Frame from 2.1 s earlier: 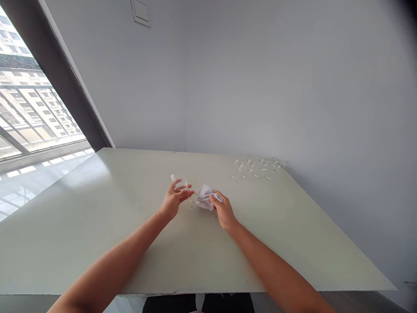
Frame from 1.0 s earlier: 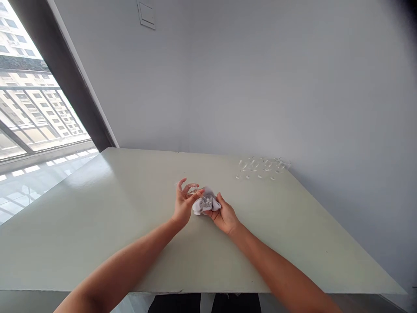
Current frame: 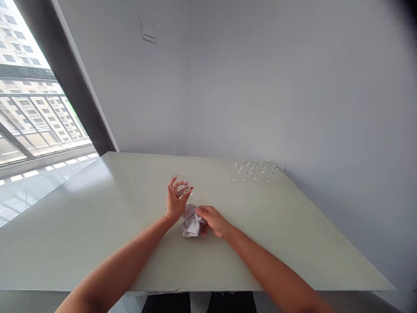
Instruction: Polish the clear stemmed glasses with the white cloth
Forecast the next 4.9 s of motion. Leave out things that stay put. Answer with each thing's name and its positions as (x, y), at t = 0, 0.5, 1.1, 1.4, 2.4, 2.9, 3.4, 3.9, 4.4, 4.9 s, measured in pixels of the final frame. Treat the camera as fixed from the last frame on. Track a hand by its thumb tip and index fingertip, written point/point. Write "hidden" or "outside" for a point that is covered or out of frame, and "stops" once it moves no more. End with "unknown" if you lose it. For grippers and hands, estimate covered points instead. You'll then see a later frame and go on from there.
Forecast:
white cloth: (192, 222) (195, 220) (195, 220) (195, 220) (206, 209) (209, 208) (210, 208) (153, 178) (77, 209) (191, 226)
clear stemmed glass: (182, 188) (189, 186) (224, 174) stops
left hand: (192, 191)/(179, 180) (200, 193)/(187, 180) (193, 197)/(188, 188) (192, 197)/(190, 190) (203, 211)/(201, 202) (200, 221)/(195, 203) (216, 222)/(217, 202) (163, 183)/(162, 178) (100, 207)/(92, 202) (187, 219)/(187, 209)
right hand: (196, 208)/(194, 214) (200, 199)/(196, 193) (222, 179)/(222, 177) (222, 176)/(223, 174) (208, 208)/(208, 210) (226, 200)/(217, 193) (227, 208)/(221, 208) (226, 209)/(221, 210) (227, 205)/(222, 205) (214, 213)/(206, 210)

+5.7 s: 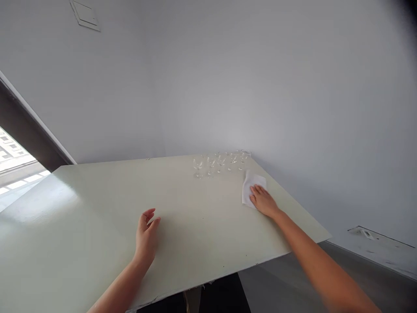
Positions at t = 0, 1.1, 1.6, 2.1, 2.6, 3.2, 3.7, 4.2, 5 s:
white cloth: (253, 189) (217, 233) stops
clear stemmed glass: (198, 167) (198, 167) (183, 168) (99, 182) (90, 183) stops
clear stemmed glass: (211, 164) (211, 164) (211, 164) (211, 164) (211, 164) (211, 164) (211, 164) (210, 165) (88, 195)
left hand: (157, 217)/(155, 211) (195, 180)/(192, 172) (185, 170)/(185, 168) (108, 180)/(106, 179) (100, 184)/(98, 183) (99, 192)/(87, 189) (203, 176)/(200, 169) (212, 169)/(211, 169) (104, 195)/(101, 195)
right hand: (250, 196)/(250, 189) (194, 202)/(202, 212) (194, 204)/(202, 213) (194, 205)/(204, 212) (194, 205)/(204, 212) (194, 205)/(203, 213) (194, 204)/(202, 213) (195, 204)/(201, 213) (194, 206)/(205, 213)

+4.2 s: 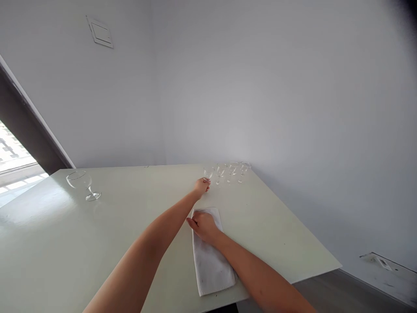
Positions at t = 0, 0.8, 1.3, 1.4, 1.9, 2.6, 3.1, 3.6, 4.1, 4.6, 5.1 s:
clear stemmed glass: (208, 177) (79, 202) (70, 199) stops
clear stemmed glass: (220, 174) (220, 174) (220, 174) (220, 174) (220, 174) (218, 178) (162, 197) (66, 217) (54, 218) (49, 221) (49, 221)
clear stemmed glass: (232, 172) (232, 172) (232, 172) (232, 172) (232, 172) (232, 172) (232, 172) (232, 172) (233, 174) (220, 177) (130, 228)
left hand: (210, 180)/(210, 180) (96, 202)/(93, 202) (86, 200)/(84, 200) (85, 200)/(83, 200) (106, 209)/(101, 205) (128, 213)/(125, 208) (158, 215)/(160, 208) (81, 219)/(85, 222) (66, 227)/(65, 224) (23, 247)/(15, 237) (148, 233)/(153, 226)
right hand: (189, 218)/(195, 229) (188, 221)/(199, 229) (188, 221)/(199, 228) (188, 220)/(199, 228) (197, 207)/(199, 214) (213, 177)/(213, 177) (160, 214)/(159, 197) (206, 195)/(205, 190) (225, 182)/(230, 177) (214, 183)/(215, 181) (142, 241)/(132, 225)

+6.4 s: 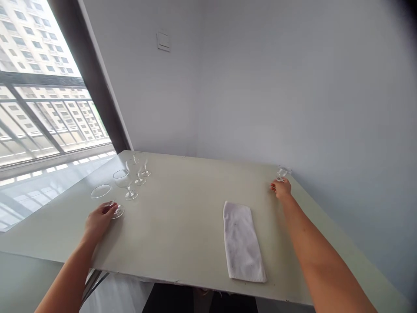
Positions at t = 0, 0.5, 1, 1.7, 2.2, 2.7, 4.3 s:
white cloth: (242, 242) (242, 242) (242, 242) (242, 242) (240, 239) (206, 219) (263, 216)
clear stemmed glass: (281, 177) (240, 174) (169, 222) (92, 232) (95, 228) (101, 222) (101, 222)
left hand: (119, 206)/(115, 205) (109, 216)/(103, 210) (177, 234)/(174, 217) (108, 232)/(95, 225) unknown
right hand: (272, 179)/(278, 175) (234, 180)/(236, 176) (172, 237)/(171, 212) (230, 222)/(225, 211) (230, 238)/(230, 219) (199, 227)/(195, 211) (253, 218)/(252, 204)

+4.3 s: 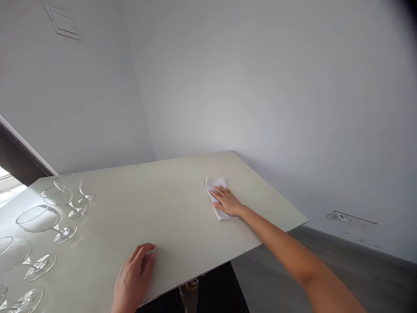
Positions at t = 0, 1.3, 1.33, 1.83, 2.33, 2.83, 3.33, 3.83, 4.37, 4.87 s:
white cloth: (220, 198) (195, 205) (195, 205) (199, 203) (201, 197) (167, 216) (179, 217) (182, 223) (185, 227) (187, 229)
clear stemmed glass: (73, 188) hidden hidden (140, 179) (168, 197) (169, 202) (174, 208) (176, 210) (177, 215) (176, 219)
right hand: (213, 203)/(212, 191) (189, 214)/(187, 200) (190, 214)/(187, 200) (197, 196)/(193, 195) (197, 193)/(191, 192) (174, 209)/(171, 209) (187, 212)/(185, 215) (189, 216)/(186, 217) (190, 215)/(186, 219) (189, 218)/(185, 222)

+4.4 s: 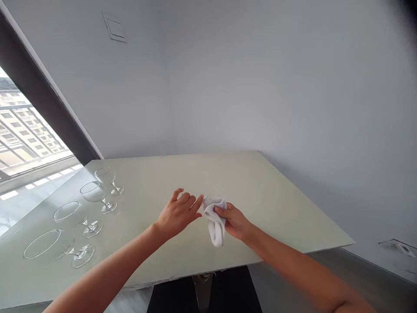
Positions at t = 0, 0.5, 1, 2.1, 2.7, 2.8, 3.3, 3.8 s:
white cloth: (216, 218) (217, 220) (215, 207) hidden (197, 197) (192, 207) (194, 195) (196, 199)
clear stemmed glass: (201, 206) (200, 210) (198, 216) (206, 187) (201, 180) (190, 187) (181, 189) (179, 183)
left hand: (199, 211)/(203, 200) (197, 216)/(197, 206) (194, 217)/(194, 230) (204, 194)/(200, 185) (187, 187)/(188, 181) (189, 188)/(190, 182) (184, 185)/(179, 181) (175, 180)/(183, 180)
right hand: (214, 208)/(210, 211) (213, 211)/(208, 214) (228, 208)/(216, 213) unknown

